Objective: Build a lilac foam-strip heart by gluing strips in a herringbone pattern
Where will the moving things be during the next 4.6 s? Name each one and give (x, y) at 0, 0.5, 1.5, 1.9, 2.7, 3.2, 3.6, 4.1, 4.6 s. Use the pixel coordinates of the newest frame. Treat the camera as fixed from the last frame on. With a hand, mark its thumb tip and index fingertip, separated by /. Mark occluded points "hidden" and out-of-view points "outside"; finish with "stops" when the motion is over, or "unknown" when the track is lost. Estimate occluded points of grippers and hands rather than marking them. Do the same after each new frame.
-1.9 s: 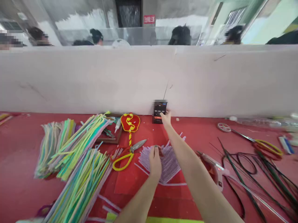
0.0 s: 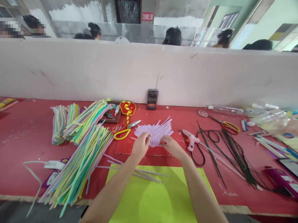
lilac bent strip: (155, 146) (155, 137) (153, 137) (156, 141) (154, 137) (152, 137) (151, 137) (150, 138) (152, 140)
left hand: (149, 138)/(152, 137) (152, 134)/(153, 137) (151, 136)/(149, 137) (156, 141)/(153, 141) (151, 136)/(149, 136) (152, 138)/(149, 138) (151, 137)/(148, 136) (150, 137)/(147, 137) (145, 132)/(142, 134)
right hand: (160, 144)/(160, 146) (160, 137)/(159, 136) (159, 135)/(157, 137) (158, 135)/(158, 138) (158, 135)/(158, 137) (153, 138)/(153, 137) (153, 138)/(153, 141) (153, 140)/(152, 143) (154, 142)/(154, 145)

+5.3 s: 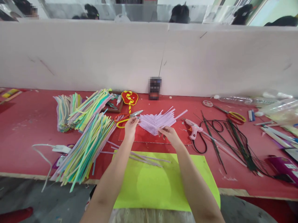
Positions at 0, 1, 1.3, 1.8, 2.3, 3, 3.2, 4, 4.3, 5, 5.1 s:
lilac bent strip: (156, 129) (155, 137) (156, 137) (155, 136) (155, 136) (155, 135) (155, 135) (157, 136) (157, 134) stops
left hand: (140, 118)/(137, 119) (137, 125)/(136, 119) (148, 131)/(150, 120) (158, 153)/(157, 139) (158, 150)/(156, 138) (157, 148)/(156, 136) (157, 147)/(155, 136) (156, 138)/(155, 144) (157, 135)/(157, 135) (156, 134)/(153, 135) (156, 133)/(153, 134)
right hand: (158, 129)/(158, 133) (162, 132)/(161, 134) (160, 137)/(158, 135) (160, 135)/(158, 136) (160, 135)/(159, 135) (160, 134)/(160, 133) (160, 135)/(159, 134) (161, 135)/(160, 137) (161, 135)/(160, 135) (158, 136)/(158, 135) (158, 136)/(158, 135)

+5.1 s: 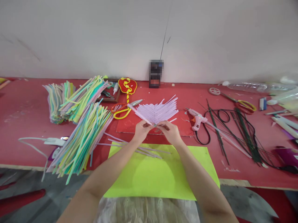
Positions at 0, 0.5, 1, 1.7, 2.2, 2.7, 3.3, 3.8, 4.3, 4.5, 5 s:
lilac bent strip: (155, 126) (156, 126) (153, 124) (155, 123) (155, 123) (155, 125) (157, 131) (157, 132) (157, 130) (159, 132) (157, 126)
left hand: (155, 125)/(152, 126) (155, 126)/(154, 125) (152, 123)/(150, 124) (153, 123)/(150, 122) (153, 123)/(151, 122) (154, 125)/(152, 123) (158, 132)/(156, 130) (158, 133)/(156, 132) (158, 131)/(155, 130) (160, 134)/(158, 132) (156, 127)/(152, 125)
right hand: (157, 127)/(157, 127) (160, 126)/(158, 126) (157, 127)/(156, 127) (162, 124)/(160, 126) (163, 124)/(160, 126) (165, 124)/(161, 125) (168, 125)/(162, 126) (167, 126)/(162, 127) (165, 123)/(164, 122) (162, 125)/(160, 128) (158, 127)/(158, 128)

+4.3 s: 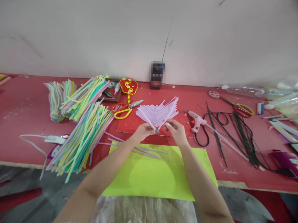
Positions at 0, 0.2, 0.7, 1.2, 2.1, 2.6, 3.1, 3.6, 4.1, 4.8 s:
left hand: (158, 132)/(156, 131) (160, 134)/(158, 133) (157, 128)/(152, 126) (155, 131)/(157, 129) (156, 131)/(158, 132) (156, 132)/(157, 133) (157, 134)/(157, 137) (159, 135)/(158, 139) (157, 133)/(156, 138) (158, 131)/(159, 130)
right hand: (166, 123)/(164, 123) (162, 126)/(160, 129) (159, 127)/(159, 128) (158, 129)/(158, 129) (163, 125)/(163, 128) (162, 127)/(160, 126) (160, 128)/(161, 129) (163, 127)/(166, 126) (164, 126)/(167, 127) (161, 130)/(162, 131)

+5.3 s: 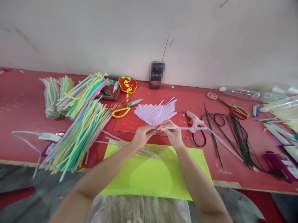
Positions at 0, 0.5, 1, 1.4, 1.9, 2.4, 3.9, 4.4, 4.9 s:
left hand: (157, 131)/(158, 131) (154, 130)/(157, 131) (154, 131)/(157, 125) (156, 127)/(156, 130) (157, 130)/(154, 129) (153, 126)/(150, 127) (158, 130)/(153, 132) stops
right hand: (161, 129)/(162, 130) (160, 129)/(162, 130) (160, 128)/(162, 130) (161, 127)/(162, 129) (160, 124)/(161, 128) (157, 126)/(156, 128) (164, 122)/(163, 125) (164, 122)/(162, 122) (165, 120)/(164, 123)

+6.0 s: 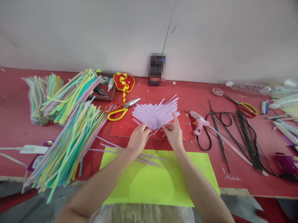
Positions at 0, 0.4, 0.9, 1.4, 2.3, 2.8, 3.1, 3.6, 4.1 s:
left hand: (150, 134)/(152, 134) (150, 134)/(151, 132) (150, 132)/(152, 129) (149, 133)/(151, 129) (150, 132)/(151, 130) (150, 131)/(151, 130) (150, 131)/(152, 128) (151, 131)/(154, 125) (150, 131)/(148, 119)
right hand: (163, 125)/(172, 114) (163, 127)/(161, 126) (158, 131)/(156, 131) (158, 131)/(156, 131) (156, 131)/(155, 131) (157, 130)/(156, 130) (157, 130)/(156, 130) (157, 130)/(156, 128) (157, 130)/(155, 128)

